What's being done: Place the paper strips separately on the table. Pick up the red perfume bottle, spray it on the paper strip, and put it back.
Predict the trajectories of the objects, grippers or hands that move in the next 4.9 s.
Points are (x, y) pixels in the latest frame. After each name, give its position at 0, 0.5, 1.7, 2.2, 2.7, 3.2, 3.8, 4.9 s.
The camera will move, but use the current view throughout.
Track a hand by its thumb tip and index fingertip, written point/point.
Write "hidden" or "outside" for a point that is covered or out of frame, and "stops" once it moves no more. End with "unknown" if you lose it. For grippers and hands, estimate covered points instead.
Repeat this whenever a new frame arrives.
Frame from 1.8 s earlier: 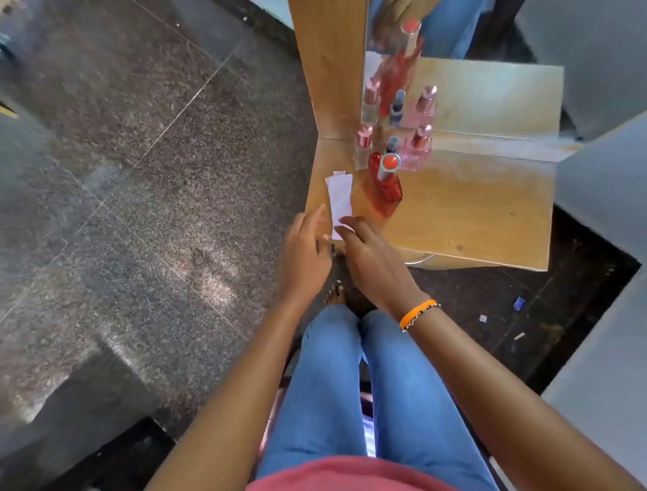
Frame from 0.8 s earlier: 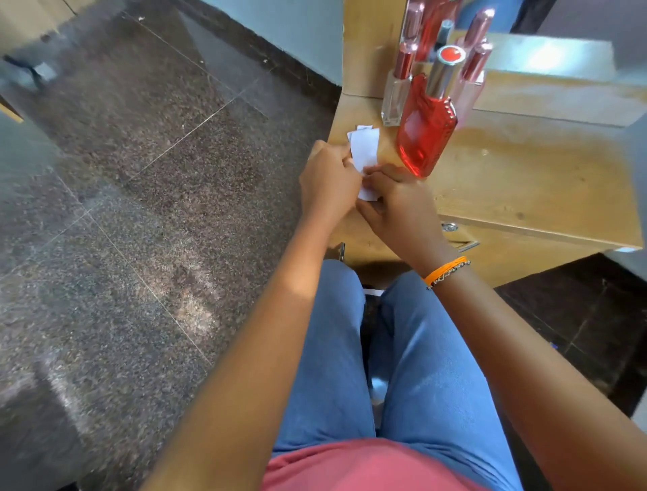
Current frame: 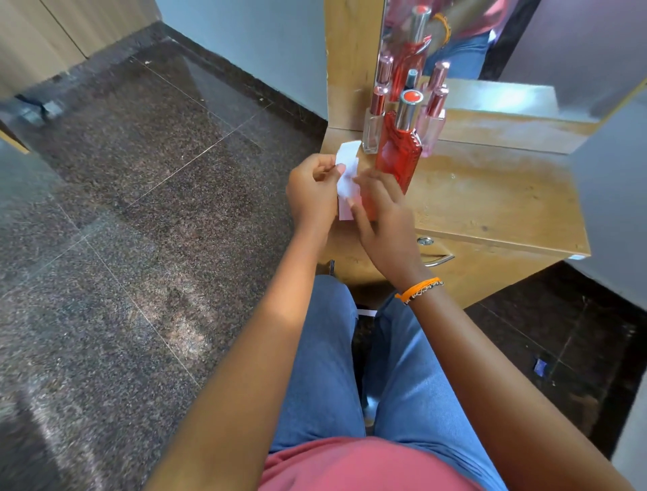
red perfume bottle: (399, 154) (399, 154) (399, 154) (399, 154) (399, 154) (410, 173) (437, 205) (432, 211)
silver cap with red top: (408, 108) (408, 108) (408, 108) (408, 108) (408, 108) (434, 107) (489, 165) (536, 196)
white paper strip: (348, 172) (419, 189) (462, 182) (451, 178) (485, 174) stops
white paper strip: hidden hidden (365, 196) (354, 174) (357, 180) stops
left hand: (338, 167)/(341, 164) (399, 179)/(404, 179) (356, 186)/(354, 181) (357, 175)/(351, 164) (376, 184)/(383, 173) (412, 153)/(404, 133) (456, 197)/(455, 173) (442, 194)/(442, 171)
right hand: (352, 196)/(355, 181) (406, 193)/(432, 183) (445, 189)/(465, 197) (438, 188)/(433, 193) (409, 171)/(420, 154) (428, 169)/(428, 146) (524, 80)/(531, 107) (510, 191)/(543, 165)

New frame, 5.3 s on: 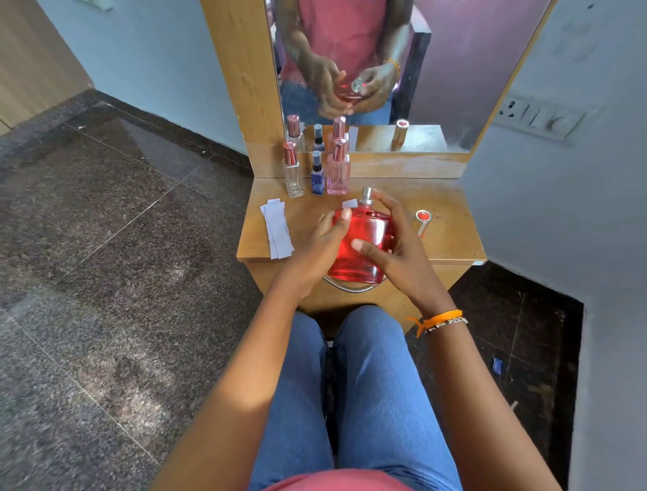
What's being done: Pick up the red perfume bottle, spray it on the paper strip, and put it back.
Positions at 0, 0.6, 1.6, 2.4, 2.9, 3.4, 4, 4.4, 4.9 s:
red perfume bottle: (361, 246) (384, 264) (378, 254) (390, 253) (393, 252) (398, 251) (372, 234) (366, 235) (375, 233)
silver cap with red top: (422, 222) (422, 222) (422, 222) (422, 222) (422, 222) (422, 222) (422, 222) (412, 172) (394, 179)
white paper strip: (350, 205) (357, 219) (336, 238) (347, 239) (354, 226) (352, 219) stops
left hand: (351, 205)/(360, 212) (354, 217)/(341, 201) (343, 218)/(343, 205) (354, 218)/(348, 209) (352, 232)/(352, 215) (361, 223)/(357, 201) (375, 241)/(368, 214) (371, 244)/(362, 209) (373, 241)/(372, 212)
right hand: (355, 244)/(369, 197) (374, 259)/(383, 209) (356, 251)/(369, 192) (369, 245)/(385, 195) (372, 244)/(390, 195) (382, 241)/(399, 194) (427, 209)/(418, 189) (397, 180)/(410, 157) (394, 190)/(382, 163)

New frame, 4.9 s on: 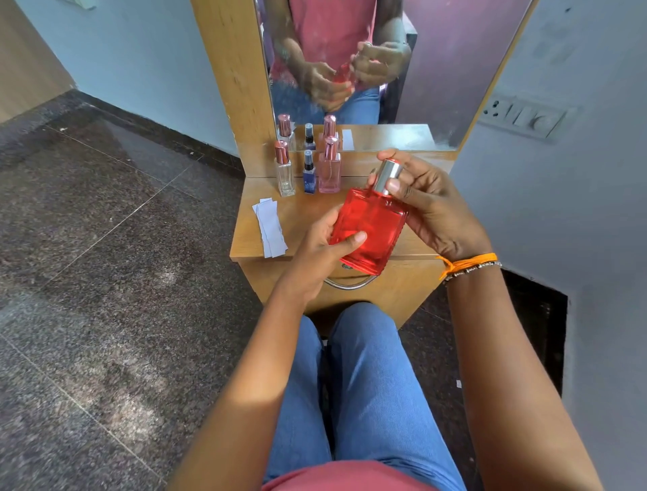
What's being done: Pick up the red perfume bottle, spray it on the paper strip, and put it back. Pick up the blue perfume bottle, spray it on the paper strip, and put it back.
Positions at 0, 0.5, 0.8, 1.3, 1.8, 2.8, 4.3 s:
red perfume bottle: (368, 230) (374, 221) (375, 233) (378, 231) (362, 186) (352, 185) (352, 185)
silver cap with red top: (386, 176) (402, 169) (400, 180) (396, 176) (379, 147) (362, 147) (362, 147)
left hand: (366, 238)/(364, 209) (380, 223)/(367, 189) (377, 234)/(376, 207) (378, 229)/(374, 205) (322, 225)/(335, 216) (266, 241)/(259, 221) (265, 233)/(257, 218)
right hand: (386, 186)/(374, 160) (387, 175)/(395, 151) (396, 176)/(390, 158) (383, 222)/(381, 209) (357, 179)/(379, 177) (290, 231)/(279, 216) (283, 211)/(290, 194)

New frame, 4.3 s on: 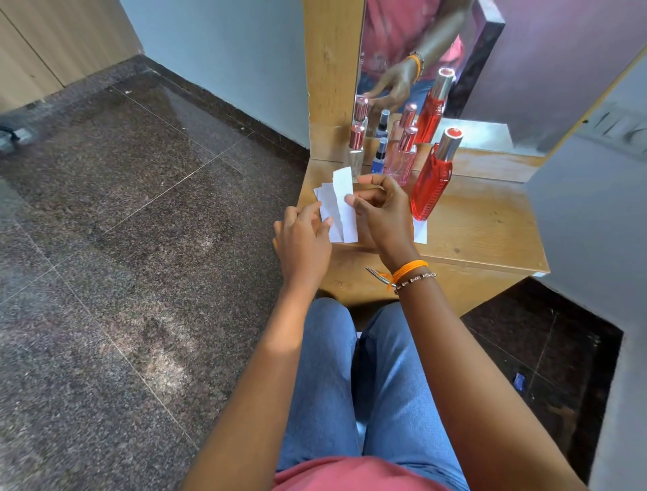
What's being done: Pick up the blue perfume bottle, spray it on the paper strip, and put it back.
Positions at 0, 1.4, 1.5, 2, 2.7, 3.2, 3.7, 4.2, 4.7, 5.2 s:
small blue perfume bottle: (378, 163) (378, 163) (378, 163) (378, 163) (376, 195) (395, 207) (395, 227) (436, 225) (495, 236) (493, 240)
small clear cap: (383, 144) (383, 144) (383, 144) (385, 156) (388, 174) (400, 180) (444, 160) hidden hidden hidden
white paper strip: (346, 205) (454, 224) (459, 230) (459, 230) (459, 230) (459, 230) (459, 230) (459, 230) (459, 230) (468, 257)
left hand: (328, 218)/(321, 202) (409, 224)/(412, 223) (401, 218)/(408, 216) (362, 205)/(374, 199) (369, 211)/(375, 170) (393, 184)/(405, 201) (407, 196)/(423, 223) (440, 208)/(450, 194) (461, 227)/(471, 225) (459, 249)/(462, 237)
right hand: (349, 198)/(359, 182) (451, 230)/(452, 225) (435, 228)/(433, 226) (373, 164)/(383, 137) (385, 180)/(383, 180) (391, 166)/(396, 180) (437, 142)/(438, 157) (448, 221)/(459, 215) (494, 229)/(497, 220) (491, 231)/(495, 226)

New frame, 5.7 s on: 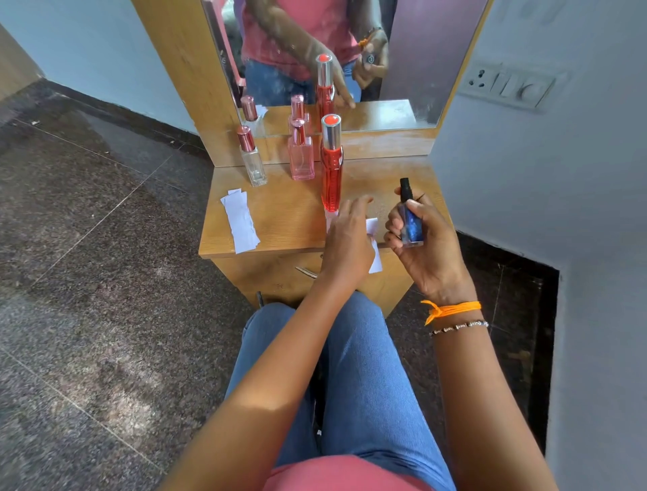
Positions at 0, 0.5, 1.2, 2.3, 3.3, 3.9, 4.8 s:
small blue perfume bottle: (410, 222) (407, 231) (389, 225) (395, 216) (372, 204) (340, 230) (341, 240)
white paper strip: (373, 245) (366, 243) (362, 245) (362, 241) (356, 212) stops
left hand: (364, 236)/(369, 196) (373, 245)/(345, 210) (368, 237)/(362, 204) (367, 232)/(352, 202) (346, 218)/(358, 200) (339, 212)/(355, 207) (347, 218)/(343, 202)
right hand: (403, 203)/(397, 195) (393, 213)/(389, 188) (385, 226)/(369, 201) (363, 215)/(379, 207) (372, 179)/(380, 186) (375, 231)/(388, 207) (332, 264)/(339, 195)

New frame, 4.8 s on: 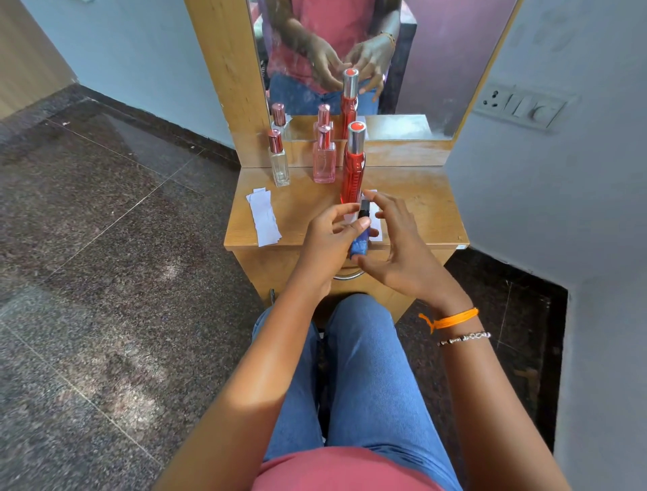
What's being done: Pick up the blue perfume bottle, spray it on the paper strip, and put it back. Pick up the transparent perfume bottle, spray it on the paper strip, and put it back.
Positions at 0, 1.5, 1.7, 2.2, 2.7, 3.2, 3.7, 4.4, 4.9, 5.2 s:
small blue perfume bottle: (360, 237) (375, 182) stops
small clear cap: (365, 206) (379, 159) stops
white paper strip: (264, 218) (264, 218) (264, 218) (264, 218) (264, 218) (264, 218) (259, 212) (262, 216) (299, 218) (308, 219)
left hand: (367, 217)/(363, 202) (356, 226)/(366, 220) (356, 227)/(366, 220) (260, 222)/(258, 206) (265, 227)/(249, 207) (266, 227)/(250, 205) (265, 226)/(244, 204) (266, 225)/(251, 208) (279, 224)/(274, 205) (294, 236)/(293, 217)
right hand: (352, 259)/(361, 195) (375, 190)/(376, 179) (377, 191)/(377, 175) (292, 223)/(289, 212) (268, 215)/(260, 188) (269, 212)/(261, 184) (255, 203)/(268, 186) (260, 202)/(262, 200) (301, 203)/(305, 200) (315, 212)/(313, 200)

